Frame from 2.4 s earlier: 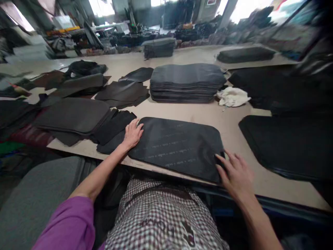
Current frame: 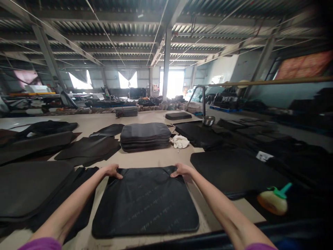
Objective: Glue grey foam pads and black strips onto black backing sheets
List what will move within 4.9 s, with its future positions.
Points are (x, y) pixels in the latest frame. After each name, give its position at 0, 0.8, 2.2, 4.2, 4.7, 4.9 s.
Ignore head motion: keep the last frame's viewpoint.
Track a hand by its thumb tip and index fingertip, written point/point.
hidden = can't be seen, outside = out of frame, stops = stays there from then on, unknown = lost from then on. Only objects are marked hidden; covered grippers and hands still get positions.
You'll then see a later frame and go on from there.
black pad with faint printed text: (146, 199) (146, 198) (147, 128) (143, 129) stops
plain black backing sheet: (29, 186) (29, 186) (29, 186) outside outside (39, 145)
left hand: (121, 178)/(118, 171) (109, 193)/(110, 197) (128, 127)/(125, 128) (52, 185)/(50, 182) (44, 158)/(44, 157) (39, 122)/(43, 121)

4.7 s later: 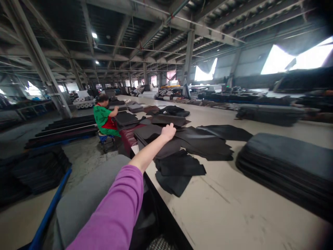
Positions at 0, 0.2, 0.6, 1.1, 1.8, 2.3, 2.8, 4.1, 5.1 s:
plain black backing sheet: (155, 134) (185, 124) (294, 167) outside outside stops
glue bottle with green nozzle: hidden hidden hidden hidden hidden hidden hidden (216, 209) outside
left hand: (176, 132)/(175, 131) (188, 108)/(188, 108) (208, 133)/(207, 136) (213, 207)/(205, 201) outside outside outside outside outside

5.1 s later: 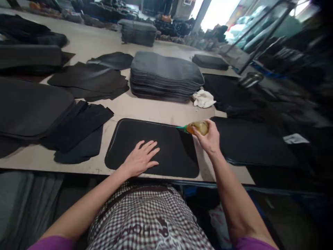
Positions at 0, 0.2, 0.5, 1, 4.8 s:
glue bottle with green nozzle: (198, 128) (211, 134) (224, 147) (229, 183) hidden
left hand: (158, 163)/(160, 150) (158, 163)/(161, 150) (158, 163)/(162, 151) (158, 163)/(162, 151) (10, 198)/(3, 201)
right hand: (192, 128)/(201, 122) (207, 133)/(216, 129) (220, 146)/(227, 140) (230, 185)/(233, 175) unknown

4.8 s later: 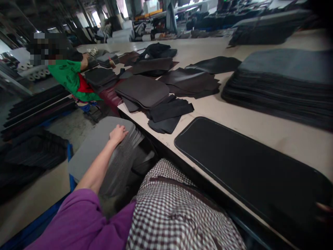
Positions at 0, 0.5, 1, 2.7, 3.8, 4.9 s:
grey foam pad: (94, 149) (96, 126) (100, 93) (238, 125) (231, 154) (246, 164)

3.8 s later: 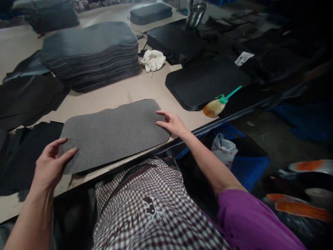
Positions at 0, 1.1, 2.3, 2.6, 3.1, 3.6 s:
grey foam pad: (114, 135) (127, 131) (126, 133) stops
right hand: (157, 123)/(156, 113) (156, 124)/(156, 113) (149, 136)/(148, 131) (149, 135)/(150, 131) (142, 130)/(141, 120) (133, 137)/(131, 126)

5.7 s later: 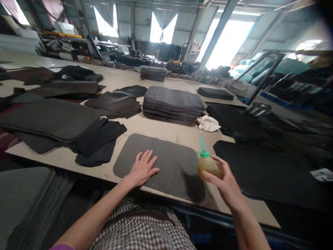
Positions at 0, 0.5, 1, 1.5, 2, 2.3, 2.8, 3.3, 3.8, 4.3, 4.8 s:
glue bottle with green nozzle: (209, 167) (150, 152) (135, 152) (130, 153) (141, 136) (147, 131) (167, 138) (217, 157) (190, 167) (135, 172) (153, 176)
left hand: (158, 169)/(157, 158) (153, 167)/(152, 157) (153, 167)/(151, 154) (151, 165)/(151, 153) (155, 166)/(152, 153) (154, 166)/(152, 154) (155, 166)/(153, 154) (154, 166)/(154, 155) (136, 154)/(138, 150) (120, 164)/(119, 162) (119, 163)/(120, 161)
right hand: (204, 169)/(209, 156) (146, 157)/(151, 146) (132, 158)/(137, 144) (127, 158)/(131, 146) (136, 140)/(141, 131) (143, 133)/(149, 126) (162, 138)/(168, 132) (211, 155)/(219, 151) (186, 168)/(192, 161) (129, 174)/(137, 163) (146, 178)/(154, 168)

